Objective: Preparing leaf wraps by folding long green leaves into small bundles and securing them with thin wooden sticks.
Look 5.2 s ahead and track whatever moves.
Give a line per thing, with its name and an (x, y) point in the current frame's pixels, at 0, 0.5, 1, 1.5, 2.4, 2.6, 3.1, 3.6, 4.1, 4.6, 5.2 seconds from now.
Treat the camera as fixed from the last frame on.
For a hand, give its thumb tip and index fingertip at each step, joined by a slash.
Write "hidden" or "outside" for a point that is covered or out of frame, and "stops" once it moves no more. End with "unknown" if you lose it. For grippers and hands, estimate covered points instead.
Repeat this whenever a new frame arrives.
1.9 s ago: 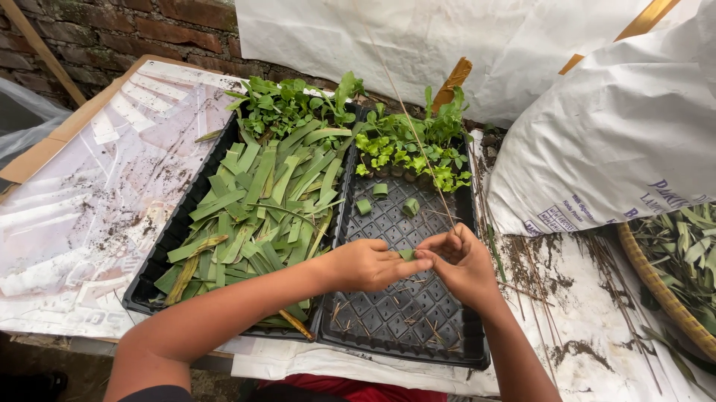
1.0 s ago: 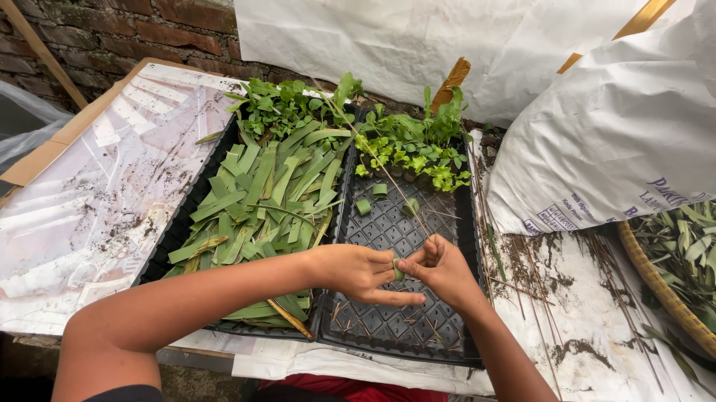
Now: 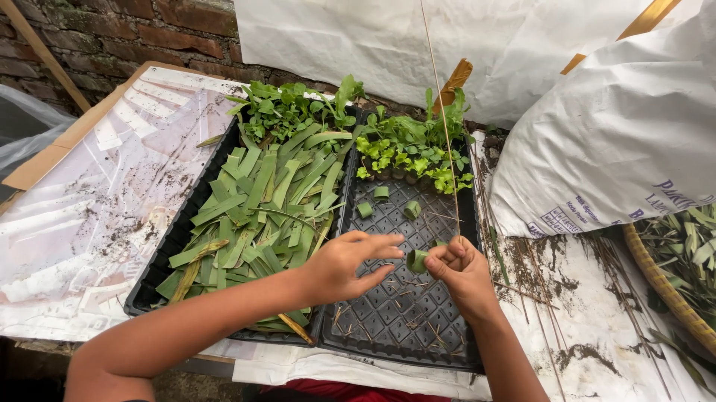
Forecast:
small rolled green leaf ring: (416, 261) (410, 259) (412, 254) (407, 256) (402, 245) (400, 253) stops
long thin wooden stick: (443, 117) (450, 152) (442, 123) (433, 127) (483, 144) (494, 211) (522, 258) (502, 263) (507, 278) (490, 293) (480, 309)
left hand: (391, 267)/(407, 242) (399, 259)/(403, 225) (402, 260)/(392, 216) (407, 267)/(404, 225) (402, 243)/(396, 214) (404, 252)/(395, 213) (402, 251)/(393, 215) stops
right hand: (425, 256)/(458, 253) (414, 260)/(448, 262) (414, 258)/(448, 264) (411, 262)/(444, 268) (463, 245)/(447, 260) (454, 248)/(432, 249) (417, 255)/(418, 253) (411, 259)/(424, 257) (407, 264)/(421, 265) (403, 263)/(413, 269) (399, 264)/(406, 267)

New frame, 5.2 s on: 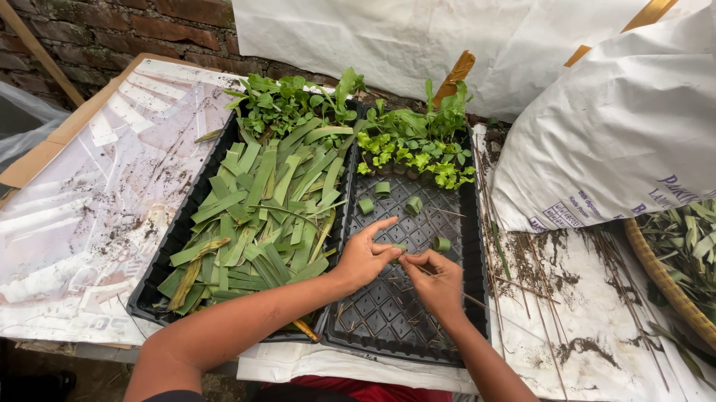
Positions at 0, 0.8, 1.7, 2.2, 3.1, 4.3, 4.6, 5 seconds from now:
long thin wooden stick: (481, 304) (481, 325) (501, 331) (531, 319) hidden hidden hidden hidden
left hand: (398, 249)/(396, 215) (397, 250)/(397, 216) (396, 248)/(395, 214) (394, 245)/(385, 218) (402, 251)/(398, 236) (399, 248)/(399, 235) (396, 243)/(394, 231) (394, 238)/(391, 229)
right hand: (400, 259)/(407, 262) (395, 260)/(401, 264) (399, 259)/(405, 259) (406, 254)/(407, 253) (489, 243)/(516, 293) (397, 168)/(397, 156) (470, 206)/(470, 201) (472, 260)/(462, 253)

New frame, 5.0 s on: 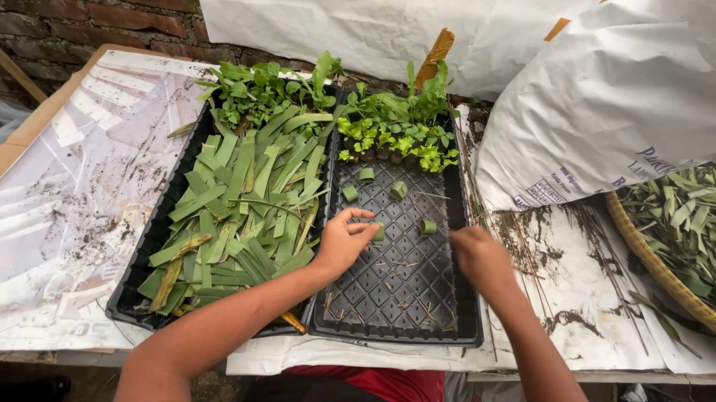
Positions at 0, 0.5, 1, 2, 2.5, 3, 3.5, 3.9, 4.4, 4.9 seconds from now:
right hand: (457, 244)/(447, 239) (417, 261)/(420, 261) (415, 228)/(415, 229) (379, 266)/(376, 264) (392, 239)/(386, 226) (390, 229)/(386, 223) (388, 234)/(388, 228) (381, 248)/(381, 240) (342, 277)/(341, 275) (395, 228)/(394, 222)

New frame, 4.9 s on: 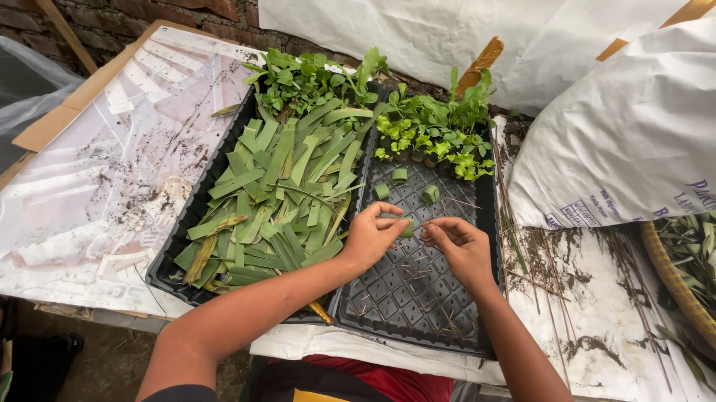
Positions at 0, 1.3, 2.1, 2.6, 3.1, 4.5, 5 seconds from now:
left hand: (404, 221)/(402, 214) (408, 230)/(411, 219) (404, 231)/(401, 209) (409, 228)/(399, 207) (408, 236)/(402, 212) (409, 233)/(406, 221) (409, 229)/(402, 225)
right hand: (429, 229)/(428, 222) (416, 235)/(414, 242) (418, 235)/(414, 238) (422, 234)/(418, 236) (421, 236)/(417, 238) (422, 233)/(421, 229) (423, 234)/(422, 228)

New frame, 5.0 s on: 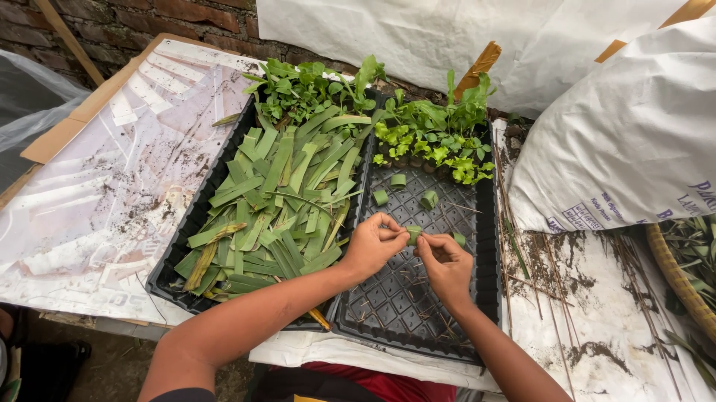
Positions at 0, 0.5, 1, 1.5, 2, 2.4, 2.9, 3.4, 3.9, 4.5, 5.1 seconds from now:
small rolled green leaf ring: (413, 234) (412, 236) (412, 236) (412, 234) (417, 233) (417, 212) (416, 182) stops
left hand: (407, 235)/(401, 231) (405, 236)/(402, 232) (409, 237)/(405, 228) (406, 236)/(405, 226) (400, 230)/(391, 211) (313, 204)/(287, 176) (279, 198)/(275, 160) (278, 174)/(279, 135) (275, 172)/(271, 151) (320, 190)/(319, 158) (319, 194)/(329, 165)
right hand: (421, 240)/(420, 234) (419, 241)/(421, 236) (418, 244)/(419, 234) (416, 242)/(419, 233) (417, 245)/(425, 225) (426, 236)/(426, 215) (432, 291)/(429, 274) (438, 295)/(434, 281) (435, 298)/(431, 284) (434, 298)/(430, 284) (435, 292)/(433, 277)

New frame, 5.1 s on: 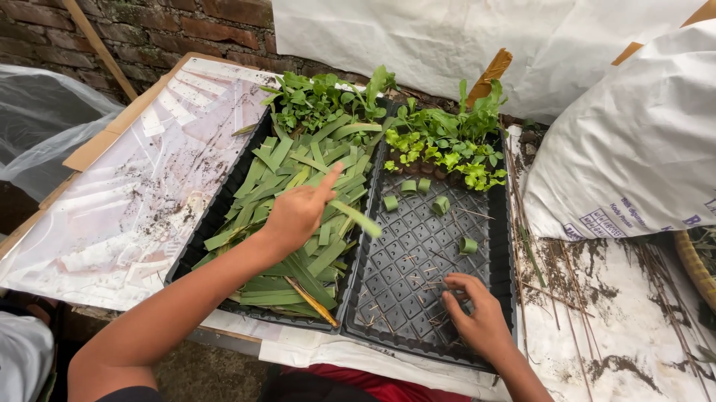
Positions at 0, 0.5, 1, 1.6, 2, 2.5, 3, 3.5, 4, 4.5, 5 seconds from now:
green leaf strip: (354, 217) (394, 265) (413, 269) (427, 256) (421, 256) (427, 274) (425, 264) (420, 287) (416, 265) (414, 275) (424, 275)
left hand: (328, 197)/(337, 168) (377, 257)/(409, 215) (395, 272)/(415, 246) (425, 266)/(430, 200) (424, 250)/(410, 185) (420, 278)/(438, 257) (418, 266)/(442, 239) (417, 287)/(453, 308) (406, 264)/(431, 246) (406, 275)/(433, 280) (417, 283)/(442, 284)
right hand: (444, 295)/(443, 281) (405, 288)/(396, 275) (445, 258)/(426, 256) (413, 273)/(403, 268) (420, 278)/(404, 285) (434, 272)/(426, 292) (437, 266)/(433, 260) (413, 271)/(418, 265) (426, 277)/(422, 260) (415, 284)/(417, 271) (423, 270)/(424, 256)

